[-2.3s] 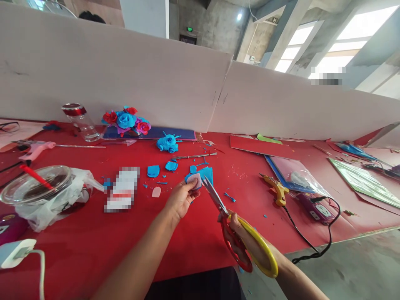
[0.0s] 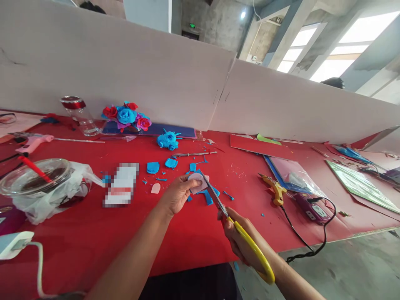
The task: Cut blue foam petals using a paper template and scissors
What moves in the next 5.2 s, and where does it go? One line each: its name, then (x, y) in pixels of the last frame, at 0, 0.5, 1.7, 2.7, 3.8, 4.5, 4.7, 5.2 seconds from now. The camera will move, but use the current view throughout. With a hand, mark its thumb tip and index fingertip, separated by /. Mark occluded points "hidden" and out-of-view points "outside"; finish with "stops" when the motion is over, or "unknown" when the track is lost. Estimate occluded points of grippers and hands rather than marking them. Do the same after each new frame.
scissors with yellow and red handles: (234, 223) (229, 219) (234, 222) (236, 220) (239, 225) (238, 217) stops
stack of blue foam petals: (195, 175) (201, 175) (199, 176) hidden hidden (197, 179) (197, 181) (197, 183)
left hand: (203, 180)/(203, 180) (205, 178)/(204, 178) (204, 181)/(205, 180) (204, 180)/(207, 182) (205, 184)/(205, 184) (203, 180)/(205, 180) (204, 182)/(206, 183) (204, 184)/(205, 189)
right hand: (222, 219)/(221, 226) (223, 213)/(215, 218) (222, 217)/(221, 224) (228, 221)/(221, 214) (226, 222)/(224, 227) (229, 220)/(231, 208) (229, 218)/(229, 201) (230, 216)/(232, 204)

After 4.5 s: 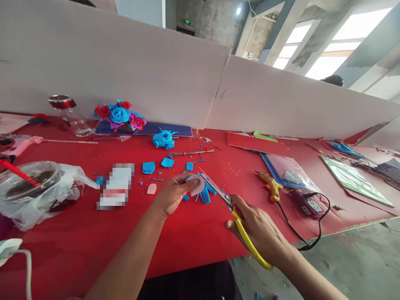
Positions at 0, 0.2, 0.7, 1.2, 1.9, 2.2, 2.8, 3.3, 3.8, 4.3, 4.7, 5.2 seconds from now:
scissors with yellow and red handles: (235, 216) (234, 216) (235, 215) (240, 212) (227, 193) (235, 195) stops
large pink petal template: (196, 185) (196, 187) (196, 190) (194, 187) (189, 173) (186, 172) (189, 176) (180, 181) (181, 190) stops
stack of blue foam petals: (193, 179) (193, 181) (193, 183) (191, 180) (191, 177) (186, 174) (189, 178) (196, 170) (188, 170) (185, 167) (191, 169) (194, 166)
left hand: (198, 180)/(201, 179) (200, 182)/(202, 183) (200, 184)/(201, 188) (199, 182)/(200, 186) (192, 176)/(195, 171) (189, 175)/(193, 169) (191, 173)/(189, 171) (186, 175)/(186, 167) (187, 170)/(185, 171) (183, 170)/(175, 167) (189, 172)/(186, 169) (190, 172)/(190, 171)
right hand: (226, 219)/(228, 207) (226, 217)/(226, 200) (226, 216)/(228, 203) (229, 210)/(234, 202) (222, 192)/(216, 185) (194, 174)/(192, 173) (198, 176)/(195, 178) (203, 171)/(201, 173) (198, 178)/(195, 177) (192, 169)/(189, 171) (191, 175)/(190, 174) (195, 176)/(193, 175)

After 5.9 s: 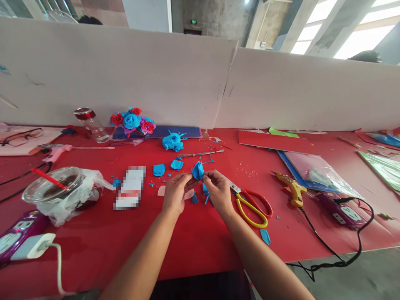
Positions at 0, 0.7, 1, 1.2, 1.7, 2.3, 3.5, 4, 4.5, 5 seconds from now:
large pink petal template: (189, 193) (189, 193) (189, 193) (189, 193) (189, 193) (189, 193) (189, 193) (185, 197) (183, 210) (183, 210)
stack of blue foam petals: (198, 171) (200, 169) (201, 170) (201, 171) (199, 173) (197, 174) (160, 170) stops
notched blue foam sheet: (206, 190) (206, 190) (206, 190) (206, 190) (206, 190) (206, 190) (206, 190) (206, 190) (206, 193) (196, 181)
left hand: (193, 174)/(194, 175) (197, 177)/(198, 175) (197, 177)/(199, 176) (197, 177)/(199, 176) (194, 175)/(196, 175) (187, 174)/(188, 176) (157, 165)/(163, 160) (185, 192)/(186, 190) (194, 187)/(196, 177) (200, 178)/(202, 170)
right hand: (203, 176)/(201, 177) (202, 179)/(198, 179) (200, 180)/(199, 180) (202, 180)/(199, 180) (204, 178)/(202, 178) (209, 171)/(206, 172) (209, 175)/(207, 172) (216, 185)/(214, 182) (215, 195)/(215, 186) (210, 176)/(212, 174)

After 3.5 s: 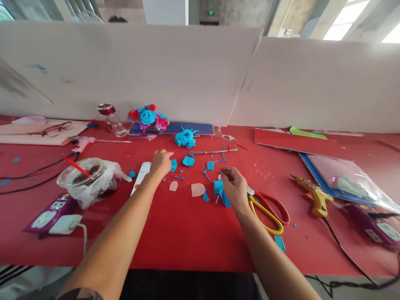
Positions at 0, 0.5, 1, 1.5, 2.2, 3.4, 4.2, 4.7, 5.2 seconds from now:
large pink petal template: (198, 190) (197, 194) (194, 207) stops
notched blue foam sheet: (221, 191) (221, 191) (221, 191) (215, 179) (201, 176) (211, 174) stops
left hand: (169, 160)/(175, 156) (196, 189)/(197, 187) (205, 185)/(208, 175) (212, 176)/(214, 168) (202, 168)/(201, 170) (210, 176)/(209, 171) (204, 174)/(205, 168) (202, 176)/(204, 174) (204, 176)/(204, 177)
right hand: (222, 173)/(219, 171) (228, 184)/(226, 181) (226, 194)/(226, 186) (223, 175)/(225, 173) (213, 169)/(212, 167) (215, 172)/(212, 171) (213, 172)/(214, 165) (213, 176)/(209, 174) (215, 176)/(210, 175)

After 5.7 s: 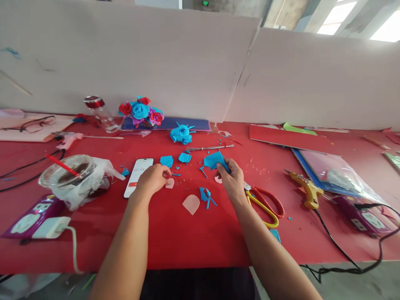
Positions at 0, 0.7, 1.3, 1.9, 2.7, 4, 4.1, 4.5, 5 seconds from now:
notched blue foam sheet: (215, 161) (238, 154) (229, 155) (208, 166) (203, 171) (201, 173) (201, 173) (201, 172) (204, 174)
small pink petal template: (169, 182) (191, 185) (191, 186) (191, 186) (191, 186) (199, 171) (199, 174) (200, 173) (202, 178)
medium pink petal template: (219, 178) (219, 178) (219, 177) (198, 168) (201, 170) hidden hidden hidden (173, 186)
left hand: (170, 179)/(171, 178) (189, 176)/(189, 176) (210, 175)/(216, 173) (196, 165)/(197, 162) (199, 167)/(197, 166) (199, 171)/(194, 171) (200, 173)/(194, 173) (199, 171)/(194, 171) (208, 176)/(205, 176)
right hand: (219, 163)/(218, 164) (242, 157)/(240, 158) (233, 159)/(230, 159) (211, 168)/(208, 169) (208, 170)/(203, 172) (205, 173)/(200, 173) (205, 172)/(201, 173) (206, 171)/(202, 172) (204, 176)/(204, 177)

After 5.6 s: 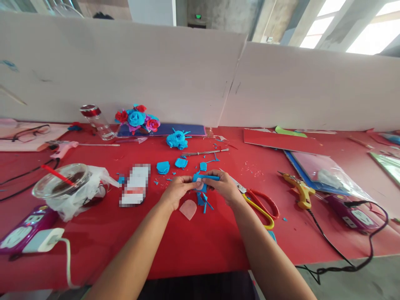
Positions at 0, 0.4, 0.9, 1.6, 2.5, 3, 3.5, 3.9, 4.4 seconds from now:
scissors with yellow and red handles: (251, 200) (251, 200) (248, 198) (239, 197) (253, 196) stops
notched blue foam sheet: (202, 178) (203, 178) (200, 172) (190, 166) (204, 179) (204, 180) (205, 174) (213, 172) (202, 173)
small pink petal template: (198, 185) (197, 181) (194, 177) (185, 170) (201, 178) (184, 184) (184, 184) (184, 184) hidden
medium pink petal template: (170, 192) (170, 192) (170, 192) (170, 192) (170, 192) (170, 192) (173, 192) (173, 192) (200, 184)
left hand: (204, 182)/(203, 181) (200, 180)/(198, 178) (195, 176)/(195, 175) (187, 169)/(185, 169) (203, 180)/(200, 179) (178, 180)/(180, 179) (173, 190)/(172, 187) (170, 192)/(171, 192) (201, 183)/(199, 182)
right hand: (201, 179)/(202, 179) (224, 174)/(223, 171) (252, 203)/(252, 193) (235, 205)/(240, 190) (206, 179)/(203, 182) (212, 177)/(209, 179) (210, 174)/(210, 176) (214, 175)/(217, 174) (207, 176)/(204, 174)

